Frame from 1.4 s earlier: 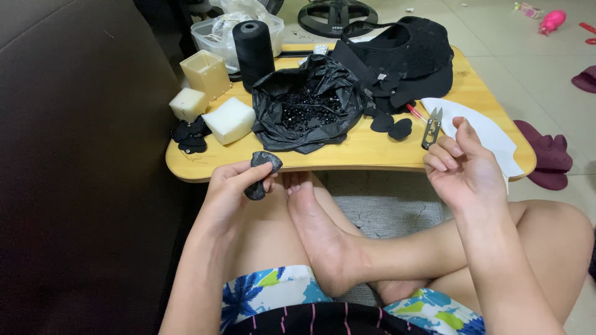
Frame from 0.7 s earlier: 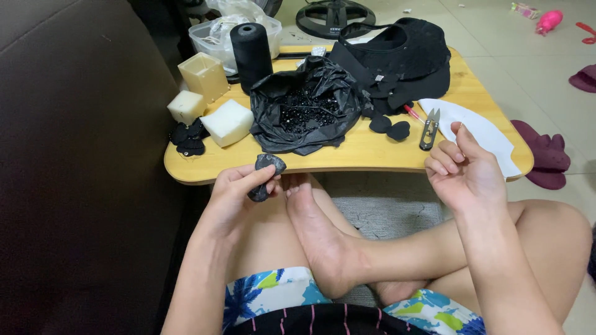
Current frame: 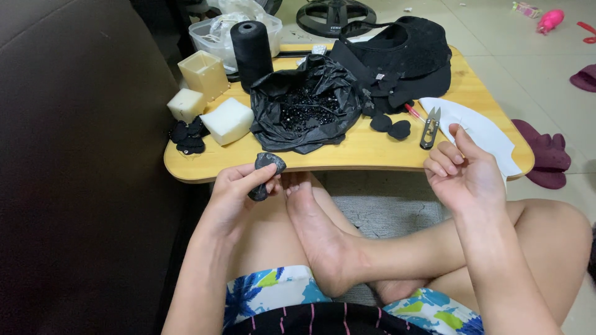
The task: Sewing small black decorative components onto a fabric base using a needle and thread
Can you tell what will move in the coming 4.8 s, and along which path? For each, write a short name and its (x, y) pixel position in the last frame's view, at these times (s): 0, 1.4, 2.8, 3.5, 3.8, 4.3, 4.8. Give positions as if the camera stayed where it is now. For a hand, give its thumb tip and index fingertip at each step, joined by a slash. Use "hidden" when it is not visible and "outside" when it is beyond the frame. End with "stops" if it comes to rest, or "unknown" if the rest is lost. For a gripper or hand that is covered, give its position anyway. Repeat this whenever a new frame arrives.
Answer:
folded black fabric piece: (266, 171) (269, 170) (277, 181) (302, 189) (299, 180) (298, 175) (271, 173)
black fabric flower applique: (390, 127) (390, 127) (390, 127) (371, 203) (391, 151) (399, 116) (399, 111)
sewing needle with thread: hidden (459, 129) (368, 199) (379, 205) hidden hidden hidden
left hand: (272, 168)/(278, 173) (273, 164)/(281, 174) (287, 179)/(284, 195) (311, 191)/(307, 205) (310, 182)/(306, 196) (306, 172)/(307, 184) (278, 168)/(278, 185)
right hand: (462, 128)/(456, 124) (462, 130)/(455, 127) (360, 210)/(367, 201) (381, 211)/(379, 206) (403, 159)/(405, 154) (402, 109)/(428, 110) (431, 128)/(423, 131)

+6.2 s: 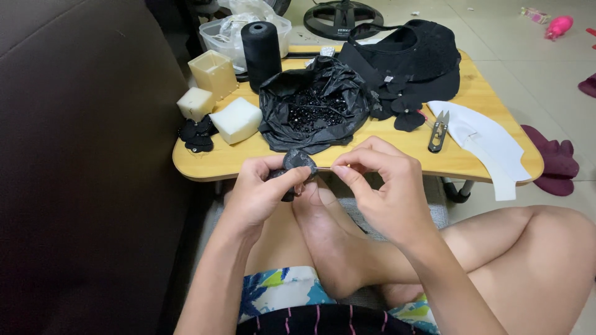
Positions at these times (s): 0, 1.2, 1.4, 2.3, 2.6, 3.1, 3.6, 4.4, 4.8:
folded black fabric piece: (297, 167) (303, 172) (303, 174) (314, 184) (297, 169) (289, 162) (297, 165) (291, 169) (267, 178)
sewing needle with thread: (326, 168) (322, 168) (319, 167) (348, 155) (358, 152) (321, 170) (319, 170) hidden hidden
left hand: (313, 170)/(306, 185) (324, 177)/(317, 191) (324, 186)/(316, 198) (325, 190)/(313, 202) (307, 172)/(302, 181) (299, 158)/(297, 170) (311, 164)/(305, 178) (301, 170)/(295, 182) (274, 184)/(276, 187)
right hand: (339, 165)/(332, 167) (328, 172)/(317, 166) (325, 170)/(316, 175) (332, 164)/(331, 165) (365, 137)/(366, 132) (326, 171)/(320, 170) (325, 167)/(322, 165) (387, 138)/(379, 138) (475, 124)/(469, 124)

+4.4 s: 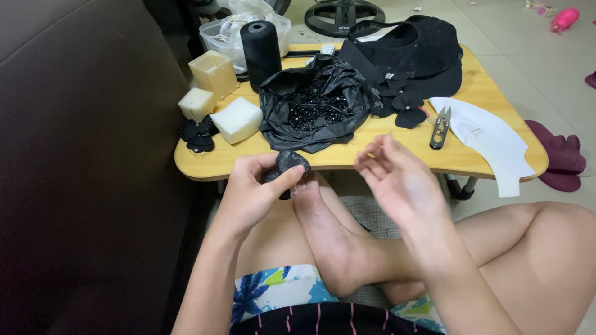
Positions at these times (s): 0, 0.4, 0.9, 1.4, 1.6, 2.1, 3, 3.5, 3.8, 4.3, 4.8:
folded black fabric piece: (291, 167) (267, 177) (265, 182) (265, 164) (268, 164) (276, 166) (286, 168) stops
sewing needle with thread: hidden hidden hidden (467, 131) (468, 130) (422, 142) (313, 169) stops
left hand: (301, 168)/(295, 181) (274, 183)/(277, 186) (273, 191)/(274, 194) (272, 165)/(278, 165) (275, 165)/(281, 165) (290, 165)/(287, 175) (300, 171)/(294, 185) (302, 171)/(298, 185) stops
right hand: (388, 135)/(380, 135) (477, 119)/(471, 119) (473, 125)/(467, 125) (469, 127)/(462, 125) (475, 128)/(465, 127) (393, 132)/(384, 131) (324, 167)/(319, 170) stops

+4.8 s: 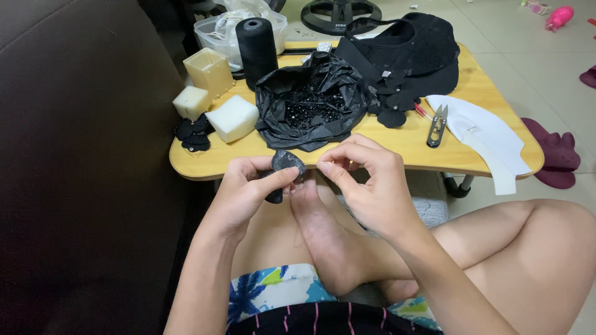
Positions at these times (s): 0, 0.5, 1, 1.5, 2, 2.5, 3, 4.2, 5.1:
folded black fabric piece: (286, 167) (287, 168) (294, 170) (292, 172) (303, 179) (308, 166) (277, 156) (289, 160) (281, 162)
sewing needle with thread: (312, 167) (311, 167) (311, 167) (332, 151) (353, 135) (374, 118) (392, 109) (340, 139) hidden
left hand: (302, 171)/(296, 186) (301, 173)/(297, 186) (309, 174)/(303, 183) (307, 181)/(300, 194) (315, 187)/(307, 199) (319, 169)/(314, 180) (285, 159)/(288, 163) (304, 161)/(300, 171) (297, 163)/(290, 176)
right hand: (324, 164)/(318, 167) (322, 166)/(316, 168) (310, 167)/(312, 155) (308, 167)/(304, 171) (321, 171)/(321, 176) (377, 125)/(372, 123) (399, 126)/(390, 123) (344, 139)/(325, 141) (420, 124)/(416, 122)

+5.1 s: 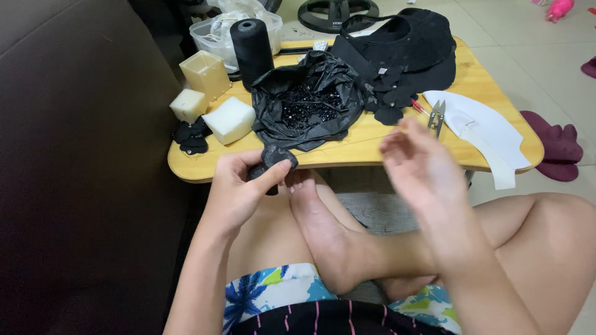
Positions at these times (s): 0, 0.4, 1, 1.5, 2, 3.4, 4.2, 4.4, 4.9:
folded black fabric piece: (277, 162) (274, 166) (289, 174) (292, 128) (308, 126) hidden hidden hidden hidden
sewing needle with thread: hidden hidden hidden (453, 92) (449, 79) hidden hidden hidden hidden
black thread snips: (436, 120) (436, 120) (436, 120) (436, 120) (436, 120) (421, 120) (370, 101) (361, 113) (351, 115)
left hand: (293, 163)/(286, 175) (282, 174)/(285, 180) (292, 189)/(280, 187) (294, 133)/(284, 124) (316, 132)/(313, 125) (318, 113)/(313, 119) (316, 113)/(312, 119) (315, 113)/(312, 120) (308, 110)/(307, 117)
right hand: (416, 121)/(412, 119) (481, 108)/(476, 110) (473, 100)/(467, 103) (465, 83)/(458, 85) (460, 72)/(453, 72) (427, 126)/(427, 122) (383, 100)/(374, 94) (358, 116)/(351, 118) (342, 120)/(341, 124)

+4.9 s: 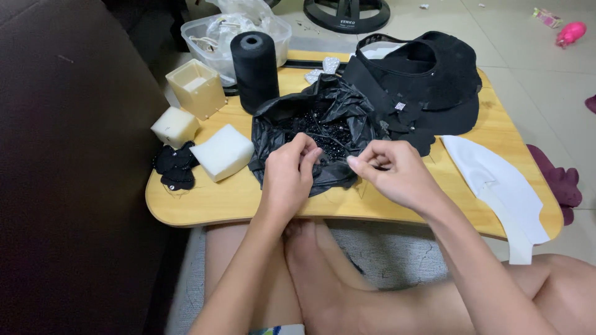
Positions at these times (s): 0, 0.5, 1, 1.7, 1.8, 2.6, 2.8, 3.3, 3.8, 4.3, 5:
black fabric flower applique: (417, 142) (417, 142) (417, 142) (417, 142) (417, 142) (397, 200) (391, 218) (379, 332) stops
sewing needle with thread: hidden hidden hidden hidden hidden hidden hidden (276, 212) (244, 203) (264, 205) (416, 256)
black thread snips: (368, 165) (339, 158) (330, 156) (385, 127) (412, 118) (442, 185) stops
left hand: (317, 151)/(314, 159) (315, 149)/(313, 159) (313, 147)/(311, 156) (307, 148)/(306, 151) (308, 149)/(308, 148) (362, 182)/(355, 191) (325, 183)/(318, 196) (271, 203)/(272, 209) (234, 202)/(241, 200) (256, 204)/(264, 201) (406, 265)/(405, 270)
right hand: (356, 166)/(353, 170) (338, 164)/(343, 169) (327, 165)/(335, 170) (384, 134)/(390, 134) (411, 129)/(418, 116) (365, 181)/(358, 194) (380, 179)/(377, 192) (411, 148)/(412, 161) (466, 193)/(452, 198) (571, 209)/(502, 185) (585, 256)/(461, 185)

